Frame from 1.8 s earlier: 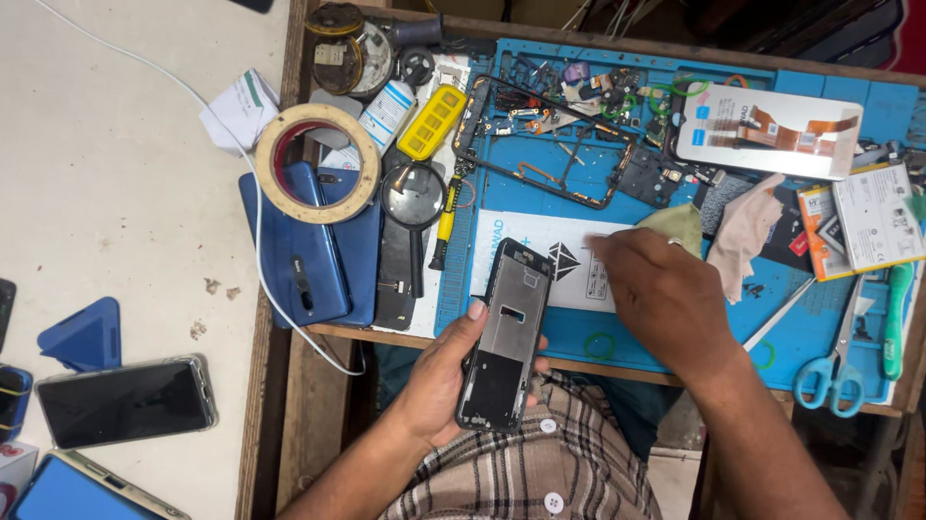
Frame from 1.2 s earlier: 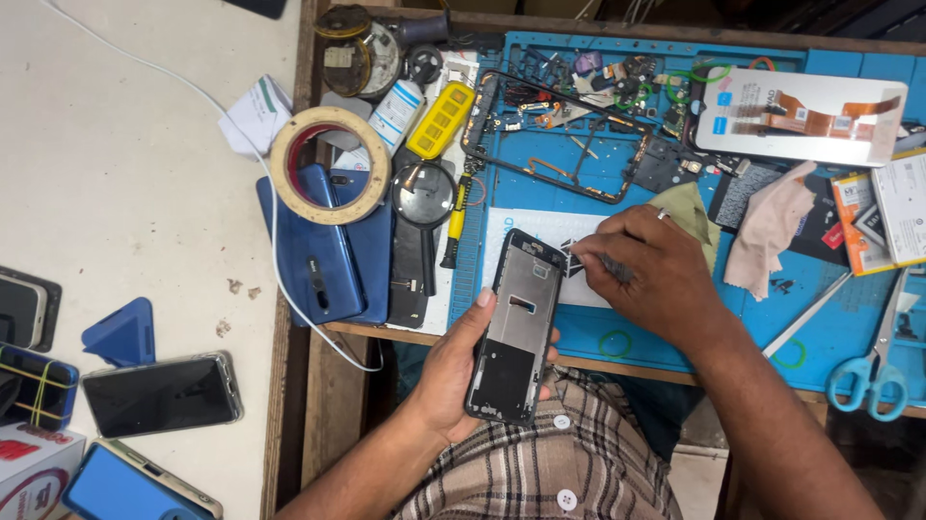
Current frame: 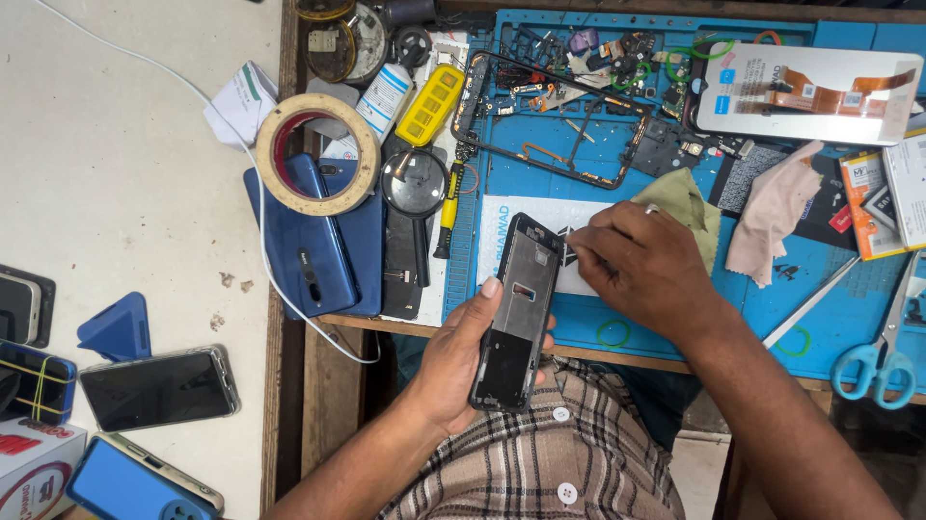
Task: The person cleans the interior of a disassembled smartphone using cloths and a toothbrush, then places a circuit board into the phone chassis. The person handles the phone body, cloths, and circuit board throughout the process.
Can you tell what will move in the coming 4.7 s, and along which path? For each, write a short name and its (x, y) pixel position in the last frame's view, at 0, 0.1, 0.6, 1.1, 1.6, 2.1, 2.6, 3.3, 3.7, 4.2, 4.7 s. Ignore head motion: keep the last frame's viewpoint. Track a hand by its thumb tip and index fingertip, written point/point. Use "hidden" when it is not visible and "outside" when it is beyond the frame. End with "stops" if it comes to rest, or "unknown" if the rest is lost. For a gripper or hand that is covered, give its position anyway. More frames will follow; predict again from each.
black and silver phone chassis: (518, 312) (519, 315) (520, 313) (521, 312) (506, 317) (512, 321) (521, 308) (523, 311) (503, 311) (499, 313) (498, 334)
small thin metal blade: (566, 250) (568, 247) (567, 245) (566, 245) (602, 236) (564, 244) (561, 254) (553, 262) (659, 234) (613, 241) (531, 245)
left hand: (486, 282)/(537, 304) (489, 284)/(536, 304) (493, 285)/(538, 311) (496, 285)/(539, 315) (472, 285)/(531, 301) (485, 289)/(537, 307) (498, 293)/(543, 306) (503, 297)/(540, 301) (468, 274)/(532, 293) (464, 272)/(531, 294) (460, 284)/(537, 306)
right hand: (578, 250)/(577, 241) (581, 257)/(578, 247) (576, 252)/(575, 244) (578, 253)/(574, 245) (613, 238)/(611, 228) (580, 254)/(576, 246) (571, 260)/(573, 265) (566, 271)/(567, 265) (674, 227)/(679, 225) (625, 253)/(622, 236) (539, 250)/(538, 236)

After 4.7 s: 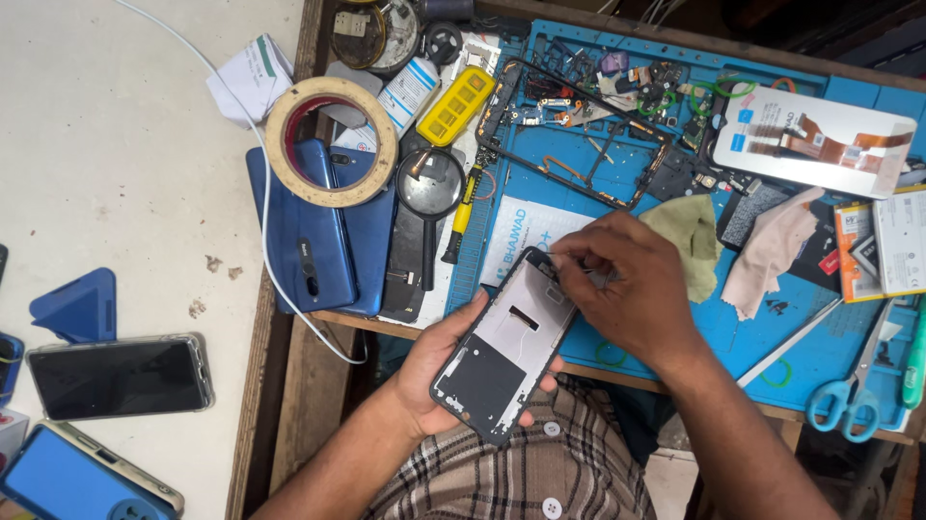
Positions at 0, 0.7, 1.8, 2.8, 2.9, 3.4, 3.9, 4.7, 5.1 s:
black and silver phone chassis: (509, 344) (512, 344) (517, 336) (543, 314) (543, 313) (537, 312) (547, 309) (553, 299) (544, 302)
left hand: (473, 290)/(550, 317) (481, 292)/(552, 323) (466, 297)/(552, 306) (493, 270)/(584, 278) (493, 271)/(581, 280) (499, 270)/(560, 259) (488, 268)/(574, 271) (466, 245)/(567, 231) (437, 265)/(586, 239)
right hand: (559, 263)/(560, 249) (550, 259)/(555, 248) (619, 241)/(635, 203) (558, 252)/(567, 246) (552, 250)/(562, 247) (534, 266)/(540, 258) (598, 248)/(614, 241) (577, 250)/(589, 244) (564, 233)/(575, 229)

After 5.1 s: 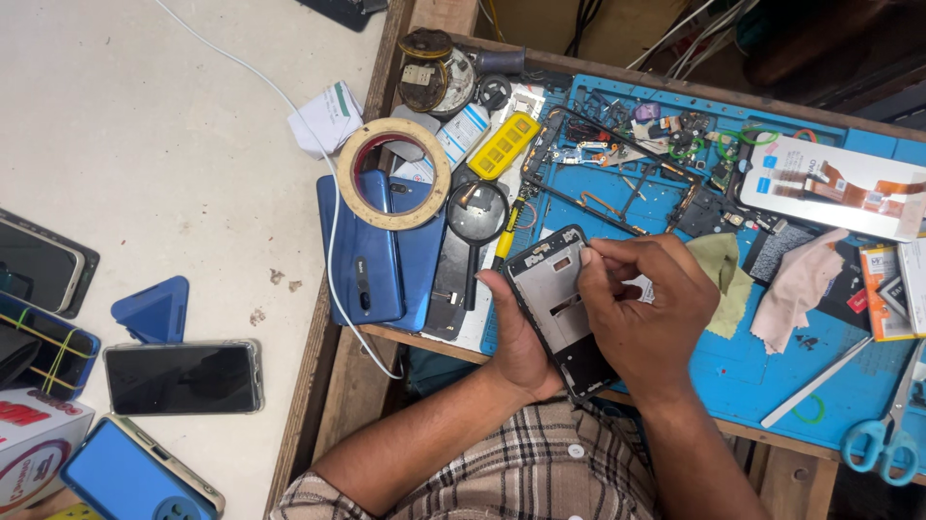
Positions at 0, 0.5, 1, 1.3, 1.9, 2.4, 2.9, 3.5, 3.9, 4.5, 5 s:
black and silver phone chassis: (570, 313) (559, 308) (567, 286) (568, 286) (566, 326) (574, 330) (581, 335) (578, 334) (584, 328) (579, 319) (588, 317)
left hand: (475, 275)/(610, 260) (491, 269)/(598, 260) (482, 265)/(602, 246) (484, 264)/(602, 251) (494, 249)/(608, 278) (503, 252)/(616, 287) (528, 260)/(618, 272) (533, 257)/(612, 273) (529, 250)/(617, 270) (520, 241)/(628, 280) (546, 241)/(628, 271)
right hand: (590, 249)/(600, 246) (574, 247)/(586, 247) (516, 285)/(523, 270) (522, 281)/(525, 275) (650, 264)/(666, 261) (688, 284)/(704, 268) (568, 266)/(577, 255) (562, 271)/(570, 263) (560, 308)/(561, 302) (555, 416)/(553, 408) (565, 335)/(569, 334)

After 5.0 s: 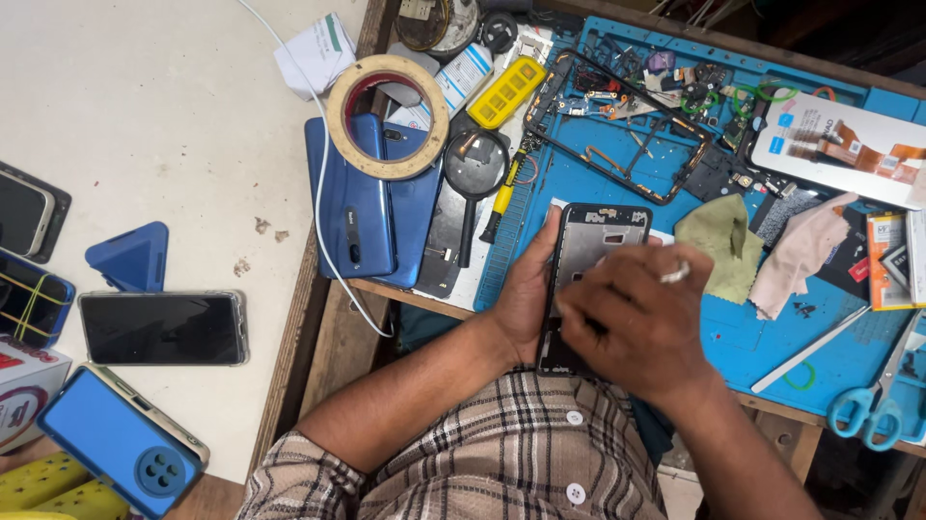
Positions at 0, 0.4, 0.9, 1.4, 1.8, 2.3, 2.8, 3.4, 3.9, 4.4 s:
black and silver phone chassis: (590, 286) (580, 292) (584, 261) (565, 243) (559, 227) (523, 209) (540, 215) (555, 211) stops
small thin metal blade: hidden hidden hidden (680, 315) (675, 287) (662, 299) hidden hidden hidden hidden
left hand: (551, 205)/(635, 240) (558, 205)/(640, 247) (539, 171)/(641, 216) (493, 142)/(629, 193) (468, 139)/(614, 168) (429, 206)/(532, 143) (434, 216)/(550, 154) (484, 221)/(570, 160) (476, 212)/(565, 156) (476, 213)/(561, 155)
right hand: (566, 304)/(571, 302) (587, 239)/(595, 233) (552, 365)/(542, 353) (678, 309)/(692, 316) (685, 302)/(690, 299) (674, 312)/(671, 298) (678, 309)/(680, 299) (606, 275)/(614, 271) stops

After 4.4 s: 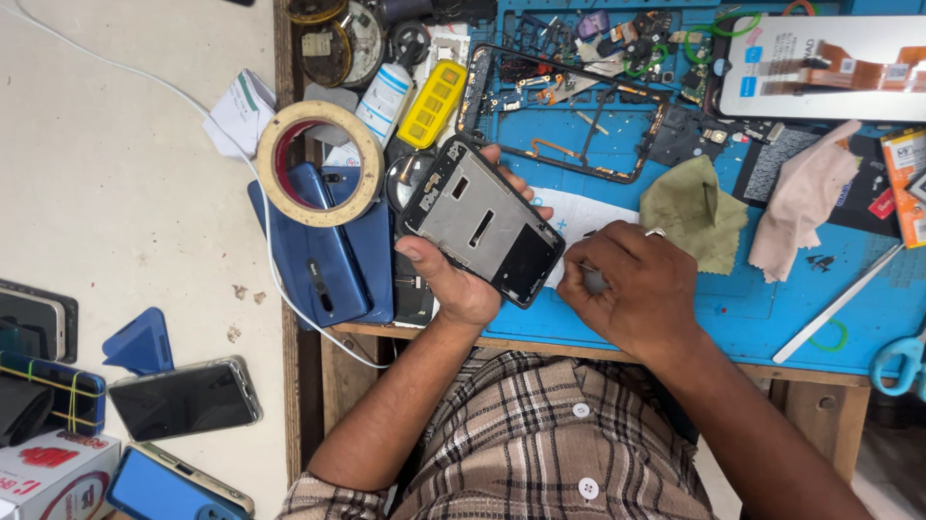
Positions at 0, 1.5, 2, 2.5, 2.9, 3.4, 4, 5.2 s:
black and silver phone chassis: (483, 221) (472, 230) (471, 228) (466, 229) (463, 226) (456, 226) (458, 222) (476, 219)
left hand: (396, 251)/(494, 152) (395, 269)/(487, 159) (392, 265)/(490, 156) (387, 261)/(485, 158) (379, 251)/(484, 154) (370, 239)/(470, 151) (372, 240)/(472, 150) (382, 232)/(478, 143)
right hand: (571, 263)/(576, 260) (562, 255)/(566, 251) (558, 266)/(564, 261) (553, 280)/(561, 279) (559, 257)/(566, 254) (568, 256)/(570, 248) (564, 258)/(570, 254) (575, 251)/(581, 245)

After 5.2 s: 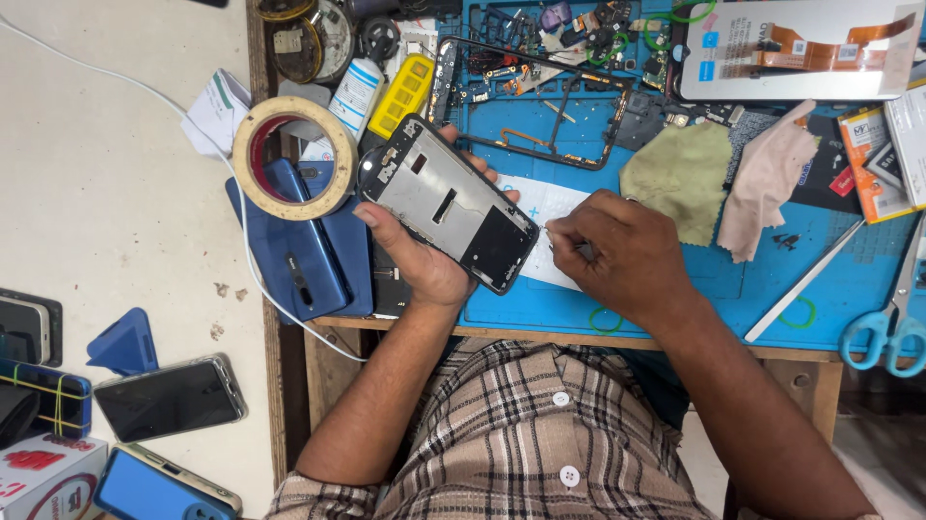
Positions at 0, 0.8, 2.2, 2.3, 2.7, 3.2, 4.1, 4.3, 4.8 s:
black and silver phone chassis: (449, 204) (451, 200) (457, 175) (449, 178) (458, 177) (451, 170) (422, 199) (416, 187) (524, 189)
green and white toothbrush: hidden outside (681, 275) (641, 269) (627, 281) (768, 207) (623, 310) (524, 385) (515, 255)
left hand: (351, 216)/(450, 128) (336, 221)/(451, 145) (320, 166)/(470, 79) (311, 172)/(464, 77) (331, 157)/(476, 74) (310, 149)/(466, 62) (263, 212)/(432, 93) (261, 191)/(424, 81) (397, 155)/(564, 86)
right hand: (552, 235)/(558, 230) (644, 253)/(649, 243) (726, 291)/(716, 268) (686, 281)/(667, 259) (680, 282)/(683, 292) (780, 249)/(806, 209) (649, 324)/(650, 317) (591, 359)/(584, 344) (569, 275)/(556, 240)

